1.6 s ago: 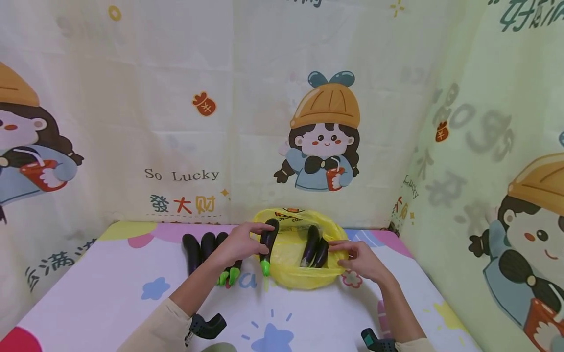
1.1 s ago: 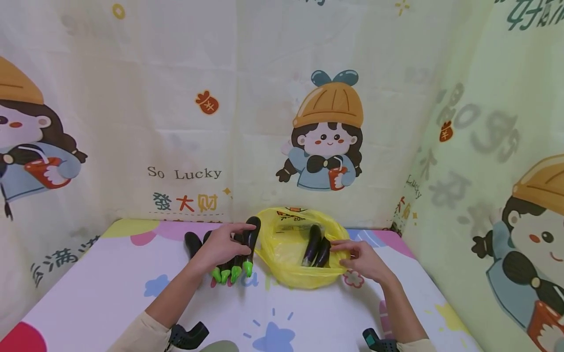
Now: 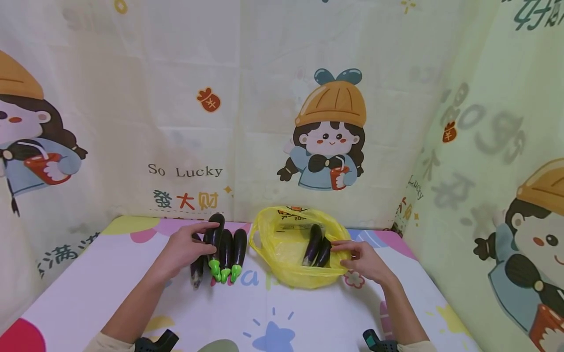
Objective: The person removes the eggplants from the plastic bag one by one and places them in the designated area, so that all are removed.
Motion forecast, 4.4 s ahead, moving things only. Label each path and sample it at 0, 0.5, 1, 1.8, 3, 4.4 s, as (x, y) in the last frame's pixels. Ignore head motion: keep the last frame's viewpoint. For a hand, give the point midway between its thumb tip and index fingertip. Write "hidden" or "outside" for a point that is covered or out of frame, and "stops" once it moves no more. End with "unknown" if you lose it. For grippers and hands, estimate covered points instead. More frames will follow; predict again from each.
purple eggplant with green stem: (214, 242) (201, 238) (191, 242) (178, 249) (180, 259) (184, 256)
left hand: (214, 239) (200, 235) (188, 238) (176, 246) (181, 254) (205, 240)

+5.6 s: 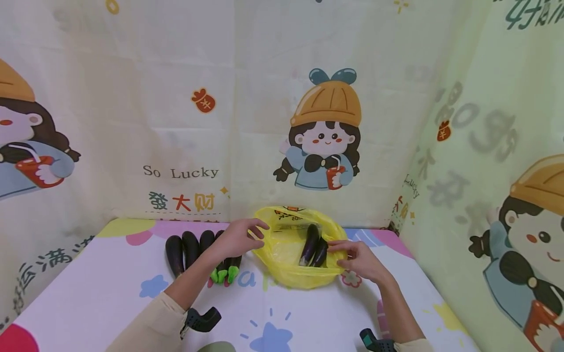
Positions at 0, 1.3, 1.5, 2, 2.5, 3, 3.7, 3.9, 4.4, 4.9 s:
left hand: (265, 240) (306, 242) (309, 243) (315, 241) (318, 243) (317, 245) (313, 241) (312, 240) stops

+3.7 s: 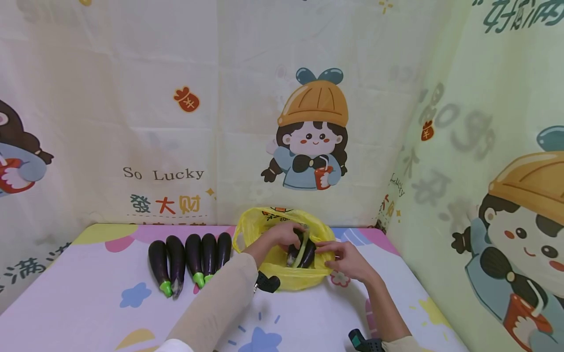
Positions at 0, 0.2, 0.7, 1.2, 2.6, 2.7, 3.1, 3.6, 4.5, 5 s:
purple eggplant with grey stem: (295, 247) (294, 246) (289, 244) (288, 244) (247, 250) (241, 250) (210, 250) (167, 256) (136, 269) (138, 277)
left hand: (302, 242) (301, 241) (297, 239) (296, 241) (255, 248) (248, 248) (217, 246) (171, 247) (137, 260) (140, 267)

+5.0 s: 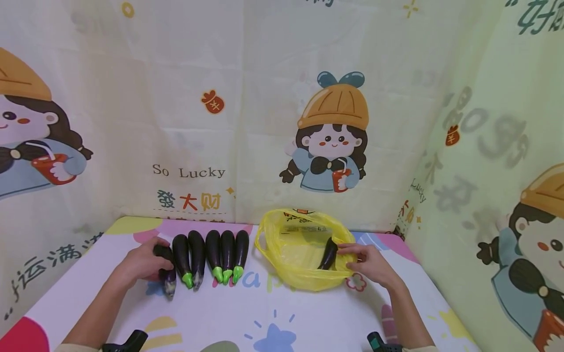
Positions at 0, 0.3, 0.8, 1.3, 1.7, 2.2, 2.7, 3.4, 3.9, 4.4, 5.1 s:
left hand: (165, 258) (166, 260) (166, 261) (161, 253) (165, 241) (206, 232) (250, 230) (292, 238) (309, 242) (323, 249) (329, 253)

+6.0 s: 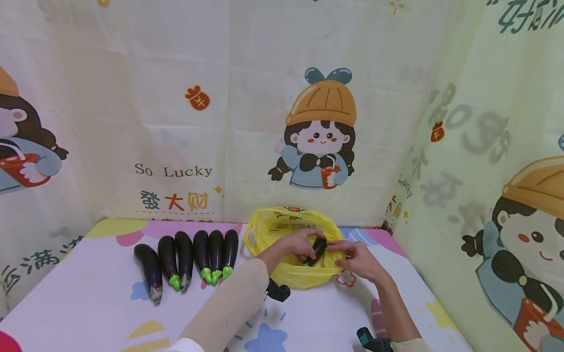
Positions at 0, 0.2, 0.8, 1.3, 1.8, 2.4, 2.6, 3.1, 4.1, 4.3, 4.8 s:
purple eggplant with green stem: (317, 249) (315, 249) (301, 243) (292, 234) (273, 233) (241, 235) (232, 236) (212, 238) (205, 241) stops
left hand: (321, 251) (319, 251) (308, 242) (297, 234) (279, 232) (246, 232) (236, 232) (215, 235) (209, 239) stops

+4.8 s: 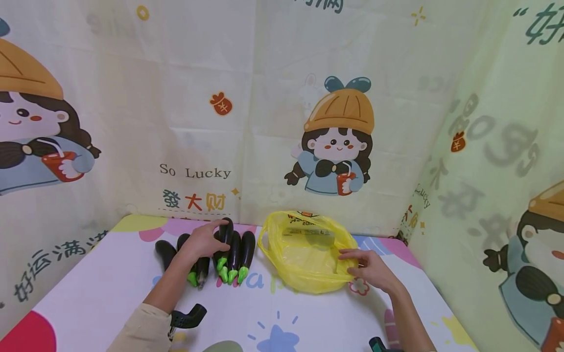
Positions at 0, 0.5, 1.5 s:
right hand: (344, 268) (343, 267) (341, 254)

